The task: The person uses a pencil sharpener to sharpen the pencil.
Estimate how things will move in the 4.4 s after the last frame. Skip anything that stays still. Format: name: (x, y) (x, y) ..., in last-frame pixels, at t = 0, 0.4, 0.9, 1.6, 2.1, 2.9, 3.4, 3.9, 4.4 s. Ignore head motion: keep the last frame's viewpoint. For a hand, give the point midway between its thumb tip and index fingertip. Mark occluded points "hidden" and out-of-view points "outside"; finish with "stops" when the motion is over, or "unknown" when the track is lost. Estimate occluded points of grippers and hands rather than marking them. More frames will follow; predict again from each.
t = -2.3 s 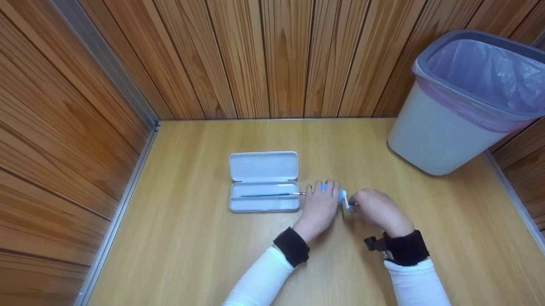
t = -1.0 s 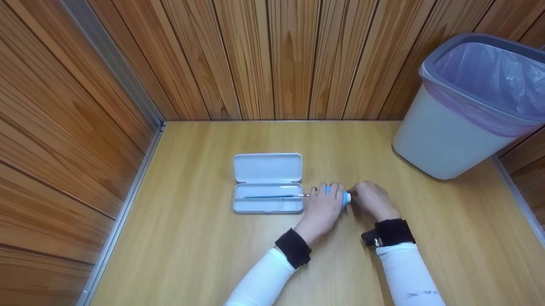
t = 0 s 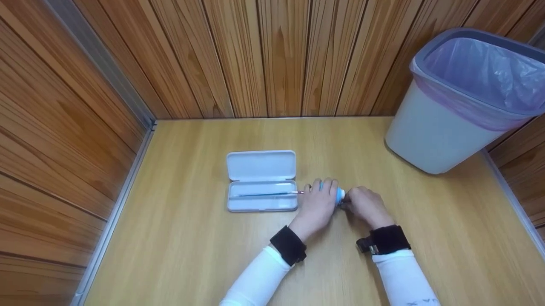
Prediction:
short red pencil: (299, 192) (299, 192) hidden hidden (306, 193) (305, 193) (303, 193) (295, 190) (260, 183)
left hand: (337, 191) (337, 189) (316, 190) (314, 193) (309, 192) (303, 195) (303, 196) (288, 191) (255, 185)
right hand: (347, 207) (350, 184) (319, 188) (315, 193) stops

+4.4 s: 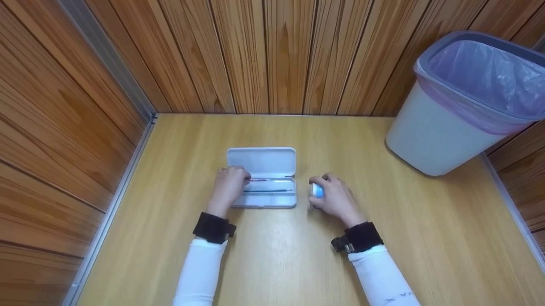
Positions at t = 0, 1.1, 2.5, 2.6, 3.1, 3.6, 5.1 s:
short red pencil: (260, 179) (273, 185) (264, 186) stops
left hand: (254, 181) (276, 186) (329, 193) (330, 193) (328, 189) (325, 186) (323, 186)
right hand: (314, 190) (313, 190) (331, 195) (333, 195) (336, 193) (340, 189) (331, 193)

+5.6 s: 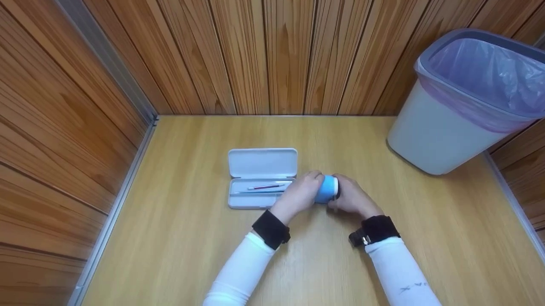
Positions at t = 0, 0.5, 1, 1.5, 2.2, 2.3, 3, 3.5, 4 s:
clear plastic shavings drawer: (337, 192) (341, 192) (342, 193) (346, 193) (362, 183) (367, 179) (409, 120) (470, 71) hidden
right hand: (332, 193) (338, 195) (338, 194) (343, 195) (374, 184) (377, 179) (419, 124) (484, 71) unknown

